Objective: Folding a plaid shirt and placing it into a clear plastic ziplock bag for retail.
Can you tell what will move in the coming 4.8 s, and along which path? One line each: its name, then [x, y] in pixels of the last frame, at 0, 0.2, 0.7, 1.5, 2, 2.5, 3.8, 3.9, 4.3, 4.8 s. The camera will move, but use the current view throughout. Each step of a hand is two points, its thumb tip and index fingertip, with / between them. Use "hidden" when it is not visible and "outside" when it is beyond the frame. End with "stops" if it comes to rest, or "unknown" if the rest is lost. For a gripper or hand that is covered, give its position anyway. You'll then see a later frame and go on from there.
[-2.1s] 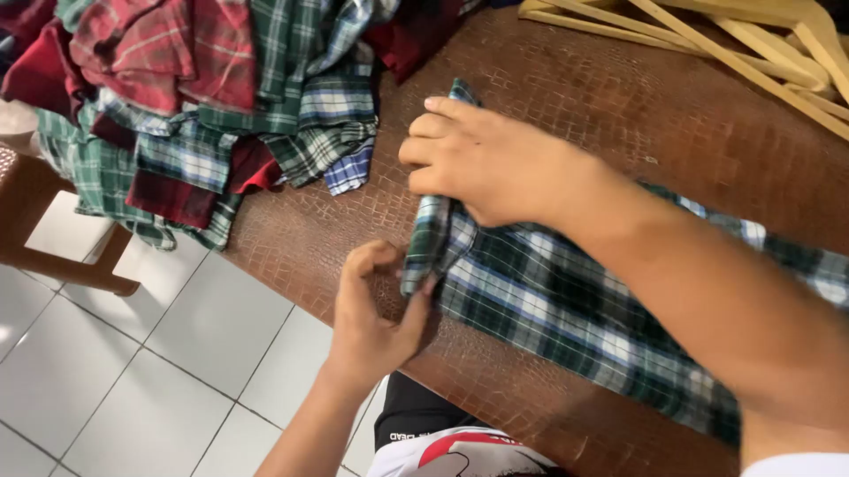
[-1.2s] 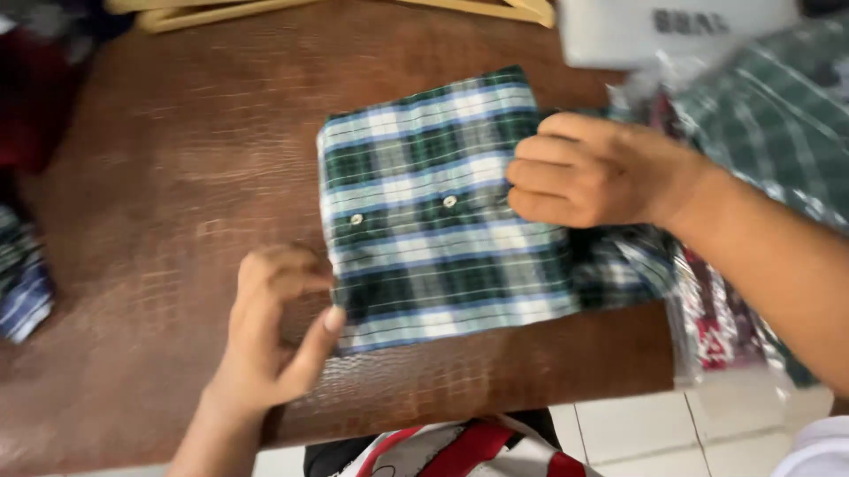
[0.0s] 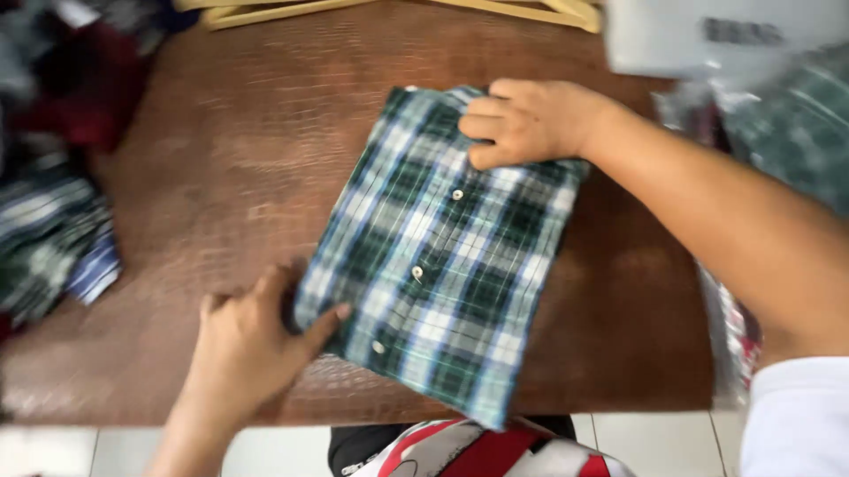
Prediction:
green plaid button-up shirt: [444, 252] [426, 259] [442, 245] [443, 227] [455, 224] [456, 224] [451, 230] [451, 231] [452, 225] [444, 214]
left hand: [343, 310]/[295, 268] [356, 360]/[322, 358] [327, 142]/[303, 154] [315, 107]/[319, 132] [335, 120]/[306, 129] [331, 121]/[315, 123] [414, 100]/[407, 93] [417, 98]/[410, 96] [410, 90]/[406, 89] [400, 79]/[396, 70]
right hand: [484, 141]/[492, 143] [416, 107]/[404, 117] [392, 121]/[419, 119] [379, 105]/[419, 100] [389, 102]/[428, 96] [491, 82]/[496, 82] [444, 125]/[420, 79] [442, 123]/[421, 76] [438, 116]/[425, 73] [439, 93]/[429, 78]

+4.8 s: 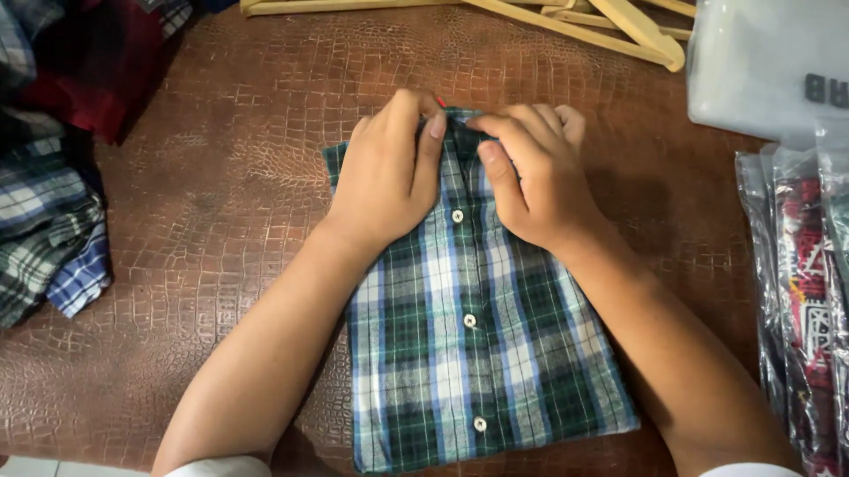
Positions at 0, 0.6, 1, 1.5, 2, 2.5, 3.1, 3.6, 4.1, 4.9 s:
green plaid button-up shirt: [471, 291] [472, 296] [472, 298] [471, 299] [472, 297] [472, 300] [470, 302] [468, 302] [470, 292] [410, 108]
left hand: [437, 124]/[433, 113] [427, 118]/[422, 110] [441, 130]/[427, 129] [428, 131]/[449, 83] [444, 148]/[449, 125] [452, 148]/[441, 127] [465, 176]/[438, 180] [433, 217]/[392, 209] [435, 188]/[406, 162] [283, 60]/[262, 76]
right hand: [482, 146]/[471, 124] [465, 166]/[471, 155] [463, 169]/[469, 142] [472, 168]/[471, 145] [482, 188]/[480, 134] [500, 178]/[488, 127] [487, 160]/[489, 128] [457, 152]/[479, 142] [505, 146]/[528, 122] [418, 296]/[427, 227]

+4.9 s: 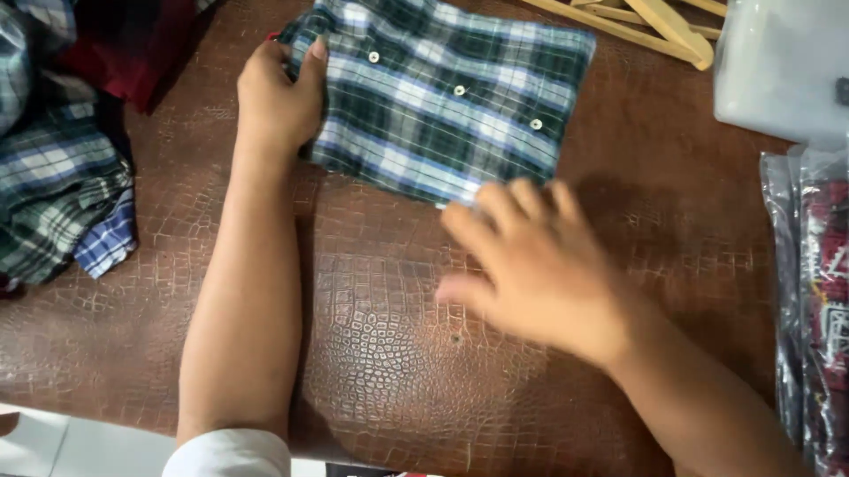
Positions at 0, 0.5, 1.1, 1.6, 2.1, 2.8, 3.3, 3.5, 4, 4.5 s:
green plaid button-up shirt: [438, 99] [453, 90] [475, 106] [485, 122] [481, 120] [490, 194] [495, 188] [497, 190] [492, 187] [499, 193]
left hand: [319, 48]/[297, 64] [361, 78]/[320, 76] [366, 90]/[364, 98] [379, 81]/[368, 119] [476, 142]/[460, 79] [456, 219]/[417, 147] [400, 59]/[360, 68] [409, 62]/[391, 71] [395, 62]/[381, 56] [452, 113]/[457, 85]
right hand: [443, 279]/[453, 213] [595, 179]/[603, 155] [637, 191]/[615, 173] [632, 232]/[589, 172] [477, 186]/[495, 115] [513, 281]/[528, 192] [513, 114]/[529, 89] [539, 103]/[539, 94] [540, 108]/[541, 85] [485, 140]/[483, 101]

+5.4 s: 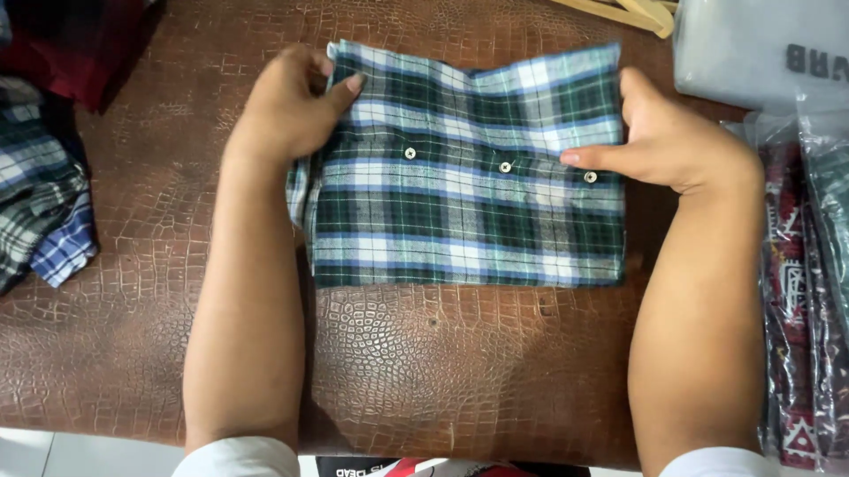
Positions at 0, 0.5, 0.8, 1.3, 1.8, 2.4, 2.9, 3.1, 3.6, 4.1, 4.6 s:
green plaid button-up shirt: [464, 170] [492, 118] [523, 114] [415, 169] [455, 223] [463, 229] [455, 228] [459, 225] [451, 238] [453, 269] [457, 260]
left hand: [356, 86]/[332, 85] [322, 36]/[312, 37] [242, 12]/outside [260, 5]/[267, 21] [381, 68]/[372, 41] [458, 121]/[434, 76] [424, 131]/[385, 77] [369, 256]/[323, 227] [331, 353]/[337, 353] [336, 405]/[309, 377] [472, 376]/[443, 296]
right hand: [574, 164]/[586, 95] [607, 118]/[659, 43] [598, 121]/[618, 141] [458, 249]/[447, 216] [567, 237]/[570, 232] [538, 117]/[549, 113] [533, 161]/[569, 121] [565, 201]/[592, 165] [578, 351]/[603, 298] [572, 405]/[573, 382] [472, 384]/[490, 299]

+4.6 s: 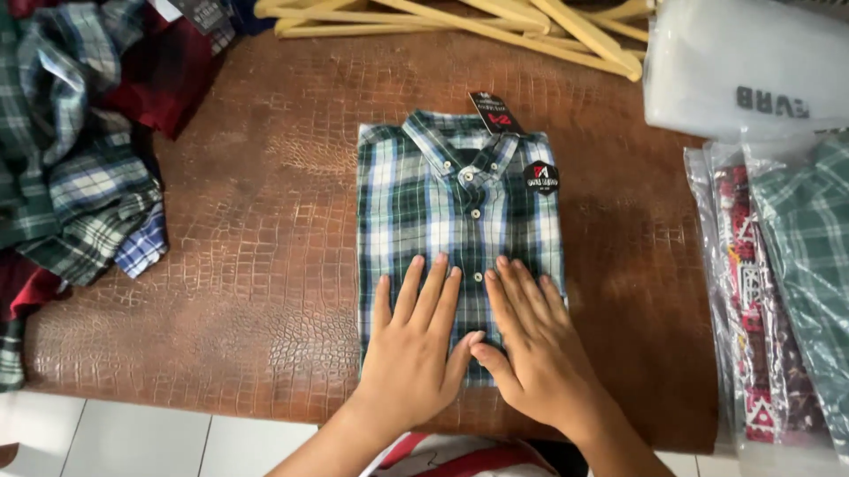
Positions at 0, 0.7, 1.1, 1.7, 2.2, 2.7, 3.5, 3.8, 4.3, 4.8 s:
clear plastic ziplock bag: hidden hidden hidden hidden hidden hidden [749, 103] [745, 99] [738, 78] [724, 36]
left hand: [476, 338]/[452, 272] [455, 238]/[454, 185] [460, 231]/[452, 181] [434, 153]/[414, 120] [442, 176]/[445, 154] [461, 218]/[465, 168] [457, 225]/[463, 178] [456, 228]/[463, 181] [455, 228]/[462, 178] [444, 220]/[453, 173]
right hand: [477, 345]/[490, 274] [470, 216]/[471, 184] [475, 220]/[471, 195] [497, 176]/[530, 125] [476, 226]/[474, 200] [440, 338]/[452, 248] [663, 108]/[687, 102] [705, 114]/[698, 114] unknown

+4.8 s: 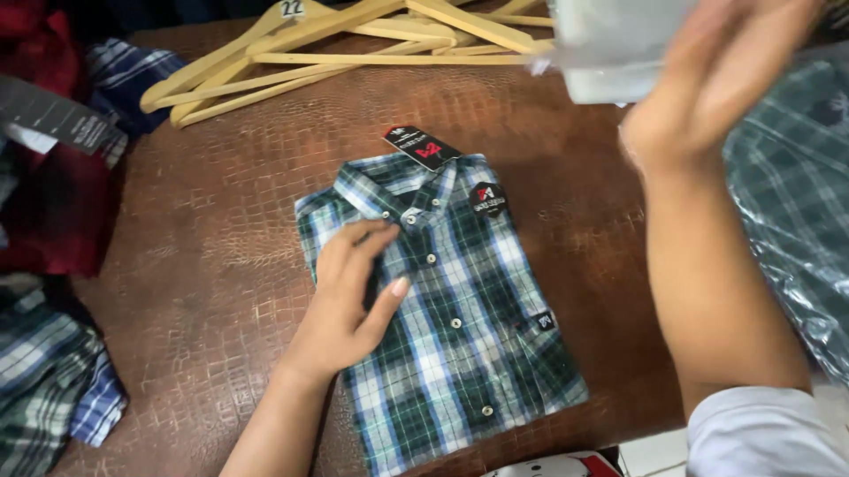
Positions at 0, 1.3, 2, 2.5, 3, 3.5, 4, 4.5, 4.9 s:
green plaid button-up shirt: [435, 307] [435, 307] [435, 307] [435, 307] [435, 307] [435, 307] [437, 311] [510, 319] [534, 314]
clear plastic ziplock bag: [637, 40] [278, 191] [264, 186] [264, 216] [267, 207] [240, 191] [235, 193] [221, 188] [241, 194]
left hand: [403, 285]/[396, 231] [220, 276]/[191, 192] [112, 236]/[125, 200] [132, 242]/outside [371, 297]/[368, 307] [238, 261]/[260, 271] [237, 271]/[257, 276] [252, 265]/[268, 269] [279, 269]/[294, 272]
right hand: [710, 14]/outside [456, 158]/[454, 142] [403, 224]/[393, 184] [401, 238]/[386, 237] [387, 263]/[382, 263] [399, 283]/[404, 283] [401, 371]/[405, 331] [532, 391]/[501, 361] [473, 303]/[454, 291]

